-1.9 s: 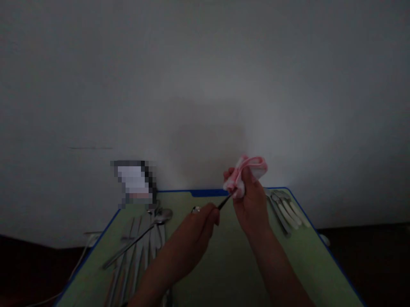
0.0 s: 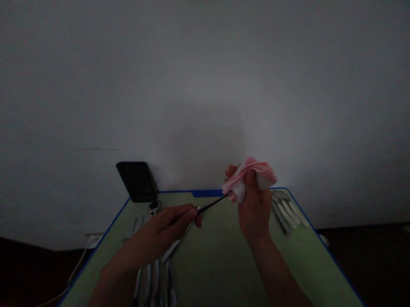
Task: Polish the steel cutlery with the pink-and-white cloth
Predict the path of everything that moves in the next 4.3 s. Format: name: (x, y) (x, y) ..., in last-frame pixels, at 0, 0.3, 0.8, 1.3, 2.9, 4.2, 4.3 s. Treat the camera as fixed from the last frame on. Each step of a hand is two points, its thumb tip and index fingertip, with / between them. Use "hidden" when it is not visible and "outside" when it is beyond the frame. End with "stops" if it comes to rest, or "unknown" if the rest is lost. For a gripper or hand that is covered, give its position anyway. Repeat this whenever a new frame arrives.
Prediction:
pink-and-white cloth: (249, 177) (236, 183) (231, 183) (232, 184) (229, 187) (233, 185) (236, 187)
large round steel spoon: (221, 199) (226, 198) (223, 196) (227, 200) (224, 203) (210, 211) (212, 212)
left hand: (200, 214)/(200, 228) (216, 214)/(217, 228) (211, 210)/(213, 223) (156, 195)/(151, 191) unknown
right hand: (250, 173)/(235, 170) (239, 176)/(222, 176) (237, 174)/(223, 173) (237, 174)/(226, 173) (229, 178)/(222, 175) (233, 182)/(231, 170) (233, 184)/(232, 170)

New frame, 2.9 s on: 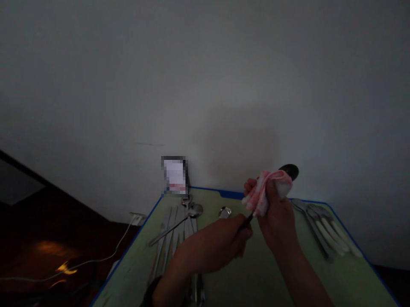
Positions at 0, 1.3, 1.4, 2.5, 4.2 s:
pink-and-white cloth: (266, 190) (273, 188) (275, 191) hidden (310, 192)
large round steel spoon: (260, 206) (246, 211) (248, 213) (259, 213) (273, 221)
right hand: (268, 181)/(258, 176) (274, 185)/(271, 173) (274, 188)/(271, 173) unknown

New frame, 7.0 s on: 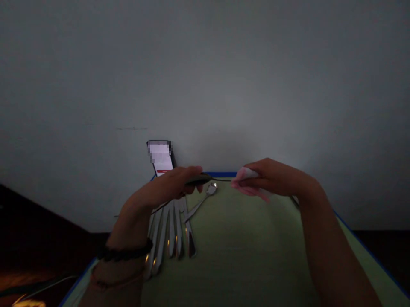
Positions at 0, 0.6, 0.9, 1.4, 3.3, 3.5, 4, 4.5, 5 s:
pink-and-white cloth: (250, 182) (237, 186) (257, 189) (249, 186) (263, 160) (252, 176) (258, 179) (245, 187) (238, 190)
large round steel spoon: (228, 180) (228, 182) (226, 183) (233, 183) (221, 175) (219, 174) (220, 169) (231, 178) (233, 185)
left hand: (202, 174)/(204, 191) (212, 176)/(205, 196) (207, 179)/(202, 187) (214, 182)/(210, 183) (195, 171)/(189, 187) (193, 169)/(189, 183) (195, 162)/(198, 173) (212, 166)/(209, 185) (224, 174)/(211, 193)
right hand: (240, 186)/(237, 190) (228, 187)/(232, 192) (246, 193)/(242, 195) (237, 188)/(235, 191) (263, 154)/(256, 154) (250, 172)/(246, 171) (247, 174)/(248, 180) (234, 184)/(234, 187) (228, 188)/(233, 194)

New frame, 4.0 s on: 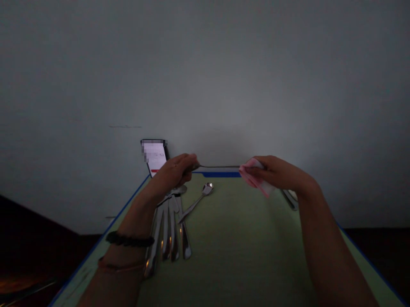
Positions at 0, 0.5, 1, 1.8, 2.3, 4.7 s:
pink-and-white cloth: (256, 176) (244, 183) (238, 186) (246, 184) (228, 177) (227, 210)
large round steel spoon: (219, 166) (230, 175) (232, 181) (236, 179) (230, 174) (228, 162)
left hand: (194, 158)/(197, 170) (211, 162)/(208, 181) (223, 170)/(210, 189) (222, 176)/(211, 187) (218, 160)/(209, 185) (202, 170)/(205, 171)
right hand: (247, 171)/(247, 177) (234, 181)/(233, 184) (227, 184)/(232, 191) (233, 182)/(237, 189) (224, 172)/(223, 175) (246, 159)/(250, 167)

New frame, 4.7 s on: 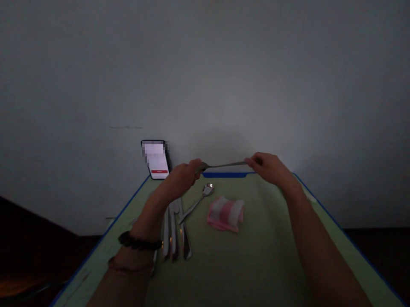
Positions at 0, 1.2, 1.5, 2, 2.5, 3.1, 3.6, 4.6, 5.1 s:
pink-and-white cloth: (225, 214) (225, 214) (225, 214) (225, 214) (225, 214) (225, 214) (225, 214) (234, 214) (209, 225)
large round steel spoon: (225, 165) (291, 182) (290, 180) (288, 184) (287, 187) (286, 187) (287, 189) (286, 193) (286, 193)
left hand: (200, 173)/(203, 174) (258, 212)/(254, 202) (259, 213)/(255, 204) (258, 214)/(256, 205) (259, 214)/(256, 205) (259, 215)/(256, 205) (258, 215)/(256, 205) (235, 199)/(236, 194) unknown
right hand: (242, 162)/(247, 169) (287, 177)/(288, 180) (286, 175)/(285, 177) (283, 178)/(282, 180) (277, 179)/(280, 181) (276, 180)/(279, 182) (276, 180)/(281, 181) (242, 201)/(242, 197) (224, 223)/(219, 214)

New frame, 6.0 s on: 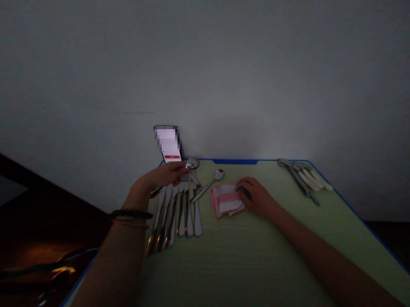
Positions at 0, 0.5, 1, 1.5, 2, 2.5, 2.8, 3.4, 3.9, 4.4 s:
pink-and-white cloth: (227, 200) (227, 200) (227, 200) (227, 200) (227, 200) (227, 200) (227, 200) (229, 197) (237, 187) (247, 178)
large round steel spoon: (174, 177) (175, 174) (185, 182) (183, 179) (187, 176) (188, 177) (189, 177) (184, 175) (201, 183) (221, 192)
small steel spoon: (208, 186) (208, 186) (208, 186) (208, 186) (208, 186) (208, 186) (208, 186) (208, 186) (201, 180) (200, 180)
small steel spoon: (196, 205) (196, 205) (196, 205) (196, 205) (199, 201) (197, 188) (196, 181) stops
left hand: (188, 171)/(188, 177) (189, 168)/(184, 171) (195, 180)/(194, 175) (198, 173)/(196, 170) (202, 171)/(198, 168) unknown
right hand: (242, 194)/(236, 191) (239, 194)/(236, 190) (239, 194)/(235, 189) (240, 194)/(236, 189) (240, 194)/(235, 188) (240, 194)/(236, 188) (240, 194)/(235, 189) (242, 190)/(238, 186) (249, 182)/(245, 182) (252, 182)/(254, 176)

